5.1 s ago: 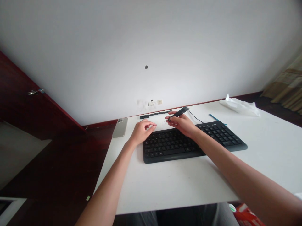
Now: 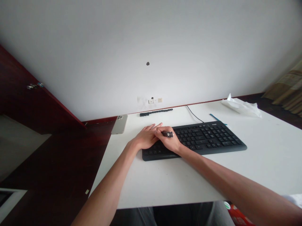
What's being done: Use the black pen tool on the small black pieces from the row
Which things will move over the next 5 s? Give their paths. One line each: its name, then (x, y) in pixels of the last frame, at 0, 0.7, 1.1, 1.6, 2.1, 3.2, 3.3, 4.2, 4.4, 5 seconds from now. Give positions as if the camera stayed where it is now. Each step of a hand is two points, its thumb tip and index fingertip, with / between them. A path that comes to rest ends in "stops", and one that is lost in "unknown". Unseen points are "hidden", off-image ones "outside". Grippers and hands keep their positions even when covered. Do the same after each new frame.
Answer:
black pen-shaped keycap puller: (166, 134) (168, 133) (169, 134) (173, 130) (167, 124) (151, 118) (150, 118) (150, 118) (145, 114) (137, 111)
left hand: (159, 136)/(165, 128) (160, 135)/(166, 127) (161, 134)/(166, 128) (162, 135)/(166, 129) (154, 123)/(156, 122) (145, 114)/(147, 116) (145, 114)/(147, 116) (143, 114)/(145, 116) (137, 113)/(139, 115) (130, 112)/(134, 114)
right hand: (155, 131)/(162, 138) (155, 130)/(164, 137) (156, 131)/(165, 137) (158, 126)/(166, 134) (162, 124)/(165, 127) (161, 123)/(160, 122) (162, 121)/(163, 124) (164, 118)/(166, 126) (160, 123)/(164, 127) (160, 128)/(160, 129)

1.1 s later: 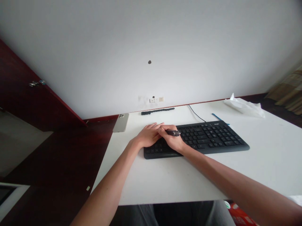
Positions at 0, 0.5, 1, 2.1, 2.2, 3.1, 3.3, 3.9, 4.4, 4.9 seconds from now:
black pen-shaped keycap puller: (172, 132) (175, 129) (169, 123) (153, 117) (152, 116) (152, 116) (146, 113) (139, 110) stops
left hand: (162, 133)/(167, 127) (164, 134)/(168, 128) (156, 121)/(158, 121) (147, 113)/(149, 115) (147, 113)/(148, 115) (145, 112)/(147, 115) (139, 111)/(141, 113) (132, 111)/(136, 113) stops
right hand: (158, 129)/(167, 136) (161, 124)/(168, 133) (164, 123)/(167, 126) (163, 122)/(162, 121) (164, 120)/(165, 123) (166, 117)/(168, 125) (162, 122)/(166, 126) (162, 127)/(162, 128) (160, 120)/(160, 121) (160, 122)/(158, 122)

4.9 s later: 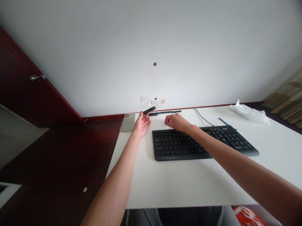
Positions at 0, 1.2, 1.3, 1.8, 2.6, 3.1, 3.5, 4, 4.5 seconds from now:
black pen-shaped keycap puller: (149, 110) (149, 111) (149, 110) (153, 111) (156, 117) (171, 118) (188, 112) (185, 117) (181, 117)
small black keycap: (166, 124) (159, 115) stops
left hand: (142, 111)/(146, 113) (142, 111)/(146, 113) (142, 111)/(145, 113) (146, 111)/(148, 112) (149, 111)/(151, 113) (165, 115)/(168, 114) (172, 132)/(173, 134) (172, 133)/(174, 136) (168, 130)/(171, 132)
right hand: (169, 124)/(166, 124) (161, 115)/(159, 115) (160, 115)/(158, 115) (162, 121)/(162, 117) (179, 114)/(178, 117) (171, 125)/(172, 132) (176, 118)/(177, 121) (177, 126)/(175, 126) (174, 129)/(172, 130)

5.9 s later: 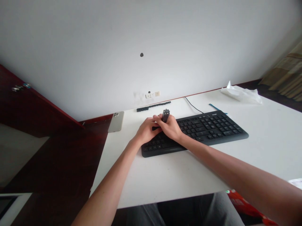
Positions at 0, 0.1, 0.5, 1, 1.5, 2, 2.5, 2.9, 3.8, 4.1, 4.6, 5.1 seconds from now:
black pen-shaped keycap puller: (165, 117) (166, 117) (168, 118) (169, 118) (168, 118) (169, 118) (171, 118) (171, 121) (178, 107) (176, 108) (168, 111) (138, 102)
left hand: (161, 128)/(165, 129) (161, 128)/(165, 129) (160, 128)/(161, 131) (160, 129)/(163, 130) (160, 128)/(164, 128) (161, 128)/(164, 132) (162, 127)/(165, 131) (163, 126)/(167, 129) (167, 124)/(163, 114) (163, 122)/(161, 114) (162, 121)/(161, 115) (140, 111)/(140, 110)
right hand: (154, 116)/(160, 125) (155, 116)/(160, 125) (157, 114)/(162, 126) (157, 114)/(164, 125) (157, 115)/(164, 125) (158, 115)/(164, 126) (159, 114)/(166, 125) (159, 114)/(167, 126) (171, 99)/(166, 113) (170, 100)/(165, 115) (156, 112)/(161, 113) (161, 128)/(161, 127)

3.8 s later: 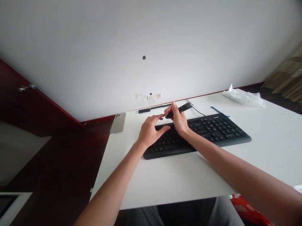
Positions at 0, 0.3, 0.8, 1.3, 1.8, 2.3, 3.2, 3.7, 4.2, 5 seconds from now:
black pen-shaped keycap puller: (180, 110) (178, 110) (170, 114) (140, 104) (137, 103) (137, 103) (135, 103) (135, 103) (136, 103) (172, 117)
small black keycap: hidden hidden hidden (168, 125) (171, 119) (171, 120) (153, 112) (152, 110) stops
left hand: (168, 127)/(165, 116) (165, 124)/(163, 116) (164, 123)/(163, 117) (143, 113)/(142, 112) (139, 112)/(141, 112) (139, 112)/(140, 112) (137, 112)/(139, 111) (137, 111)/(139, 111) (139, 112)/(141, 111) (166, 126)/(166, 122)
right hand: (174, 102)/(168, 115) (172, 103)/(168, 117) (158, 114)/(163, 115) (163, 130)/(163, 129) (171, 117)/(172, 119) (172, 119)/(172, 120) (154, 112)/(152, 112) (153, 110)/(152, 111) (155, 111)/(157, 112) (169, 123)/(168, 117)

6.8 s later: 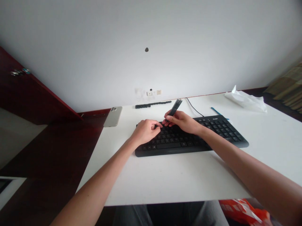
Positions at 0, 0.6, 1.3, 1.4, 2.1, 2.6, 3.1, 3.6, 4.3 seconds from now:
black pen-shaped keycap puller: (173, 110) (170, 113) (175, 122) (174, 121) (173, 126) (174, 126) (174, 126) (172, 128) (174, 129)
left hand: (159, 128)/(162, 130) (159, 129)/(161, 129) (163, 127)/(158, 132) (163, 128)/(158, 132) (163, 128)/(168, 121) (164, 128)/(169, 121) (164, 128)/(170, 122) (163, 128)/(168, 119) (164, 128)/(172, 121)
right hand: (166, 117)/(165, 118) (163, 122)/(162, 125) (157, 124)/(160, 128) (156, 123)/(159, 128) (156, 123)/(164, 132) (157, 122)/(163, 131) (158, 121)/(162, 131) (156, 124)/(165, 133) (158, 123)/(167, 133)

